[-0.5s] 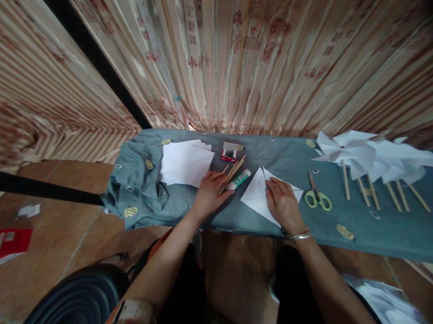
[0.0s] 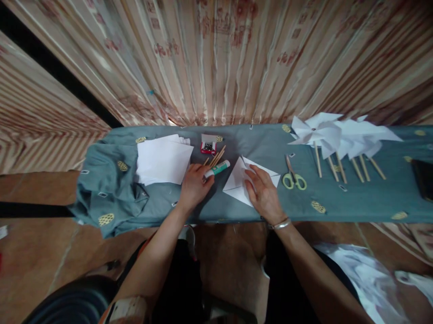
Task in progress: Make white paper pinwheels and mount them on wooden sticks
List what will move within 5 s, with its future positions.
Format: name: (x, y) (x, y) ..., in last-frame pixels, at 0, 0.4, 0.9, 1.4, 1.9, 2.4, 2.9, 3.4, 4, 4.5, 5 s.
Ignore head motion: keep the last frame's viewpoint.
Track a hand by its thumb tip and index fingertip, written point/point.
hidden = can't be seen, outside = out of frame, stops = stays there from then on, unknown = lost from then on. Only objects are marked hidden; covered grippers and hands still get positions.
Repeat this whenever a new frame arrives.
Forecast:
green and white glue stick: (219, 168) (249, 176) (282, 180) (284, 172) (273, 174) (268, 174) (266, 175) (264, 176) (267, 177) stops
white glue stick cap: (208, 175) (234, 180) (240, 174) hidden hidden hidden hidden hidden hidden hidden hidden
left hand: (211, 176)/(213, 170) (241, 181)/(239, 176) (246, 176)/(245, 172) (254, 191)/(258, 184) (256, 196)/(257, 189) (250, 190)/(252, 188) stops
right hand: (248, 181)/(243, 170) (250, 191)/(247, 184) (277, 179)/(275, 182) (274, 172)/(272, 174) (261, 177)/(261, 178) (257, 179)/(260, 180) (255, 180)/(259, 180) (254, 181)/(258, 180) (257, 183)/(259, 182) stops

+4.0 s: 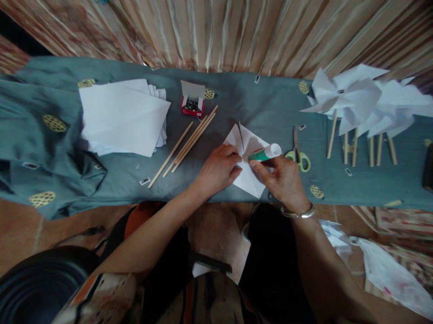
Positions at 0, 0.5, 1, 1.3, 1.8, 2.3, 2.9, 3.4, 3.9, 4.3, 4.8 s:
green and white glue stick: (265, 154) (267, 156) (267, 154) (266, 153) (262, 153) (282, 158) (282, 163) (274, 169) (260, 177) (243, 177) (175, 144)
white glue stick cap: hidden hidden hidden hidden hidden (230, 161) (241, 164) (242, 170) (238, 180) (222, 179) (186, 168)
left hand: (240, 168)/(241, 166) (240, 168)/(241, 165) (240, 169)/(240, 165) (240, 169)/(241, 165) (241, 169)/(241, 165) (235, 166)/(244, 149) (254, 172)/(252, 160) (250, 180)/(254, 158) (244, 187)/(253, 166) (239, 183)/(243, 170) (177, 150)/(177, 138)
right hand: (250, 162)/(253, 160) (253, 163)/(256, 160) (253, 161)/(257, 160) (252, 159)/(256, 159) (249, 159)/(253, 159) (275, 158)/(269, 157) (285, 159)/(272, 159) (276, 169)/(269, 169) (262, 175)/(255, 175) (242, 179)/(240, 175) (248, 191)/(246, 177)

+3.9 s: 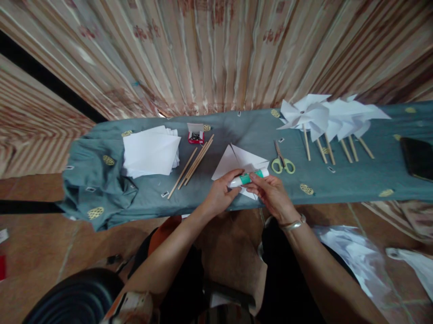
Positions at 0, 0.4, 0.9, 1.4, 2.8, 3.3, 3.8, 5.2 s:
green and white glue stick: (250, 177) (237, 179) (187, 162) (181, 165) stops
white glue stick cap: (235, 183) (222, 184) (196, 179) (172, 175) stops
left hand: (241, 188)/(245, 171) (236, 185)/(237, 175) (188, 167)/(188, 159) (213, 182)/(215, 173) (241, 187)/(243, 182) (240, 186)/(242, 183) (239, 185)/(240, 184) (239, 185)/(239, 185)
right hand: (249, 174)/(247, 177) (235, 178)/(235, 178) (240, 186)/(240, 179) (261, 190)/(255, 184) (248, 179)/(248, 180) (244, 176)/(245, 179) (243, 174)/(245, 178) (243, 176)/(238, 171)

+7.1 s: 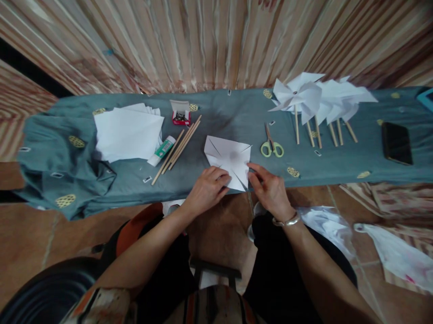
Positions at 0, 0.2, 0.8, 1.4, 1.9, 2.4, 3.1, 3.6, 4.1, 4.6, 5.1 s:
white square paper with diagonal cuts: (229, 162) (228, 161) (229, 159) (228, 160) (229, 160) (227, 157) stops
left hand: (229, 188)/(231, 181) (230, 187)/(231, 181) (229, 185)/(231, 182) (225, 188)/(232, 177) (223, 187)/(226, 186) stops
right hand: (251, 173)/(247, 164) (254, 179)/(245, 166) (244, 183)/(238, 175) (239, 190)/(237, 175) (241, 186)/(236, 177) (234, 172)/(234, 172) (229, 168)/(231, 169) (227, 167)/(231, 170) (227, 168)/(229, 169) stops

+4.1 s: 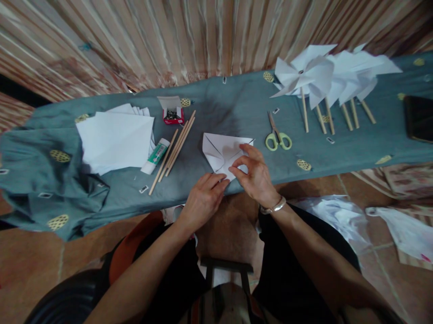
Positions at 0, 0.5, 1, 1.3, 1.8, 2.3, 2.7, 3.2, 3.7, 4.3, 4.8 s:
right hand: (230, 168)/(232, 169) (231, 166)/(227, 168) (233, 167)/(230, 168) (232, 169)/(234, 171) (233, 168)/(232, 170) (233, 168)/(236, 172) (233, 169)/(235, 173) (233, 168)/(233, 169) (232, 170)/(224, 168) (231, 171)/(222, 166) (229, 175)/(215, 163)

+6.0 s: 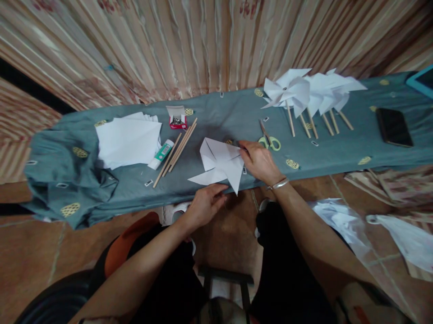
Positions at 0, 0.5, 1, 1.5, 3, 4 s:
white square paper with diagonal cuts: (221, 165) (214, 161) (218, 164) (223, 165) (229, 157) (227, 156)
left hand: (224, 197)/(231, 189) (208, 182)/(208, 174) (217, 187)/(216, 175) (224, 188)/(225, 172) (229, 179)/(233, 176) (227, 177)/(231, 171)
right hand: (241, 151)/(237, 143) (247, 172)/(241, 165) (242, 163)/(241, 151) (243, 171)/(243, 161) (239, 170)/(239, 169) (236, 160)/(237, 159)

